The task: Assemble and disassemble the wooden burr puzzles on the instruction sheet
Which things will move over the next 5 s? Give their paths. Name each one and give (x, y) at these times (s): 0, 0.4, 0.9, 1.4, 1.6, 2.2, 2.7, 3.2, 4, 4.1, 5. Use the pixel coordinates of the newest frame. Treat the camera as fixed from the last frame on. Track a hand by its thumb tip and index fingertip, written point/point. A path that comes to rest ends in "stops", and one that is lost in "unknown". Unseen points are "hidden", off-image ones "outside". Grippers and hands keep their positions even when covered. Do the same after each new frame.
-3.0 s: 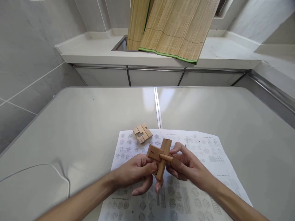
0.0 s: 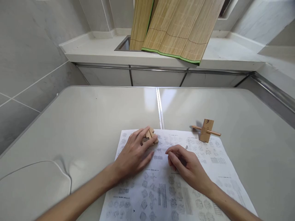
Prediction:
notched wooden bar marked 3: (153, 134) (161, 149) (162, 151) (164, 148) (163, 148) (164, 158) (166, 161) (169, 159) (163, 161) (164, 167) (180, 168)
notched wooden bar marked 1: (145, 139) (151, 152) (151, 151) (151, 152) (150, 152) (151, 152) (151, 152) (151, 152) (159, 176) (159, 179) (165, 159)
notched wooden bar marked 2: (149, 135) (156, 150) stops
left hand: (151, 150)/(157, 136) (156, 160)/(160, 141) (158, 162)/(153, 142) (157, 162)/(154, 141) (157, 162)/(155, 142) (156, 160)/(155, 142) (156, 161)/(155, 142) (157, 162)/(155, 142) (167, 194)/(167, 160) (169, 199)/(171, 165) (166, 170)/(167, 171)
right hand: (169, 153)/(167, 158) (168, 155)/(166, 156) (164, 159)/(163, 151) (170, 154)/(164, 146) (171, 153)/(163, 144) (172, 155)/(169, 160) (175, 157)/(177, 176) (176, 155)/(177, 169) (172, 176)/(162, 168) (168, 189)/(158, 173) (185, 173)/(174, 166)

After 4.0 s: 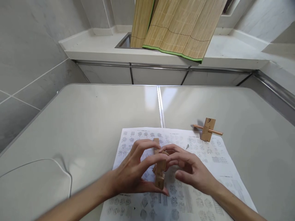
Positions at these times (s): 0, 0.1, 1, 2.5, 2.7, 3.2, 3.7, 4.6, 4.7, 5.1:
notched wooden bar marked 3: (165, 160) (165, 166) (182, 166) (165, 156) (167, 154) (164, 156) (164, 160) (161, 157) stops
notched wooden bar marked 1: (160, 175) (160, 177) (166, 158) (160, 157) (160, 157) (161, 156) (160, 155) (161, 160) (161, 161) (161, 163)
left hand: (168, 193)/(169, 158) (170, 198)/(172, 164) (167, 169)/(168, 170) (168, 171)/(165, 145) (168, 170)/(165, 145) (167, 170)/(164, 145) (168, 170)/(165, 146) (168, 173)/(167, 147) (169, 179)/(167, 147) (168, 186)/(168, 148)
right hand: (173, 175)/(163, 166) (169, 187)/(159, 172) (186, 172)/(175, 165) (175, 157)/(166, 158) (176, 154)/(166, 148) (171, 161)/(165, 154) (172, 162)/(168, 157) (169, 160)/(169, 156) stops

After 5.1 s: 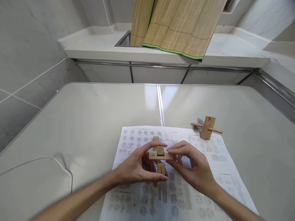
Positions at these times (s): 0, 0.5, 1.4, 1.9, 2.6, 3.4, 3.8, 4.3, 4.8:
notched wooden bar marked 3: (161, 157) (161, 157) (161, 157) (160, 155) (149, 140) (157, 152) (157, 154) stops
notched wooden bar marked 1: (161, 161) (161, 162) (161, 162) (160, 161) (151, 146) (159, 158) (160, 160) stops
notched wooden bar marked 2: (156, 141) (156, 141) (156, 141) (156, 141) (161, 152) (169, 158) stops
left hand: (168, 183)/(167, 146) (168, 183)/(168, 147) (168, 184)/(168, 148) (167, 182)/(167, 147) (161, 156)/(154, 133) (168, 177)/(165, 146) (167, 180)/(167, 149) (168, 183)/(168, 151) (170, 186)/(168, 150)
right hand: (169, 159)/(170, 155) (170, 159)/(170, 156) (170, 158)/(170, 156) (168, 157)/(169, 150) (164, 161)/(158, 154) (169, 166)/(174, 154) (167, 169)/(172, 161) (166, 169)/(173, 157) (168, 167)/(172, 154)

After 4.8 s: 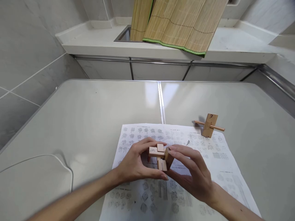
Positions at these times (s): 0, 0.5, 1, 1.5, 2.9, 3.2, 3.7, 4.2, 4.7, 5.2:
notched wooden bar marked 3: (157, 152) (157, 152) (156, 149) (159, 155) (161, 159) (161, 160) (189, 126) (191, 126) (194, 125) (194, 125)
notched wooden bar marked 1: (161, 159) (161, 159) (159, 156) (161, 161) (163, 160) (163, 157) (189, 126) (191, 126) (194, 124) (194, 124)
notched wooden bar marked 2: (169, 158) (169, 157) (168, 152) (168, 157) (165, 164) (165, 162) (189, 125) (191, 126) (196, 127) (196, 127)
left hand: (170, 184)/(169, 148) (168, 182)/(168, 149) (167, 176)/(163, 141) (169, 178)/(168, 145) (168, 183)/(171, 149) (166, 176)/(171, 145) (161, 162)/(164, 145) (160, 159)/(163, 155) (160, 159)/(164, 159) (159, 158)/(164, 157)
right hand: (168, 165)/(173, 152) (168, 162)/(170, 150) (169, 159)/(162, 146) (172, 156)/(162, 145) (172, 160)/(166, 158) (170, 156)/(169, 163) (194, 129)/(195, 129) (195, 127)/(197, 127) (171, 155)/(168, 159) (166, 154)/(165, 157)

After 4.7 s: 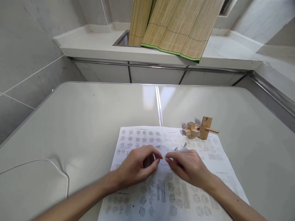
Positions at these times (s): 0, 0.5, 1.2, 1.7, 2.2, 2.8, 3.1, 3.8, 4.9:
right hand: (170, 158)/(167, 161) (164, 157)/(164, 160) (165, 154)/(165, 159) (165, 154)/(165, 158) (164, 154)/(164, 157) (168, 146)/(168, 151) (168, 146)/(167, 151) (170, 144)/(169, 149) (173, 141)/(174, 148)

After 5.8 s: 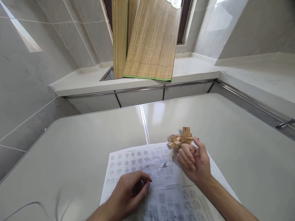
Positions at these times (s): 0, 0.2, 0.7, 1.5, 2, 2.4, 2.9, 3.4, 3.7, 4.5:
flat-slat wooden cross puzzle: (187, 136) (186, 137) (186, 136) (186, 136) (186, 136) (187, 135) (188, 135) (187, 135) (189, 134) (193, 143)
right hand: (193, 137)/(196, 162) (196, 134)/(200, 156) (195, 134)/(199, 151) (195, 134)/(199, 144) (198, 133)/(202, 144) (204, 135)/(202, 134) (203, 135)/(196, 127) (200, 135)/(200, 134) (203, 135)/(204, 135) (214, 138)/(216, 157)

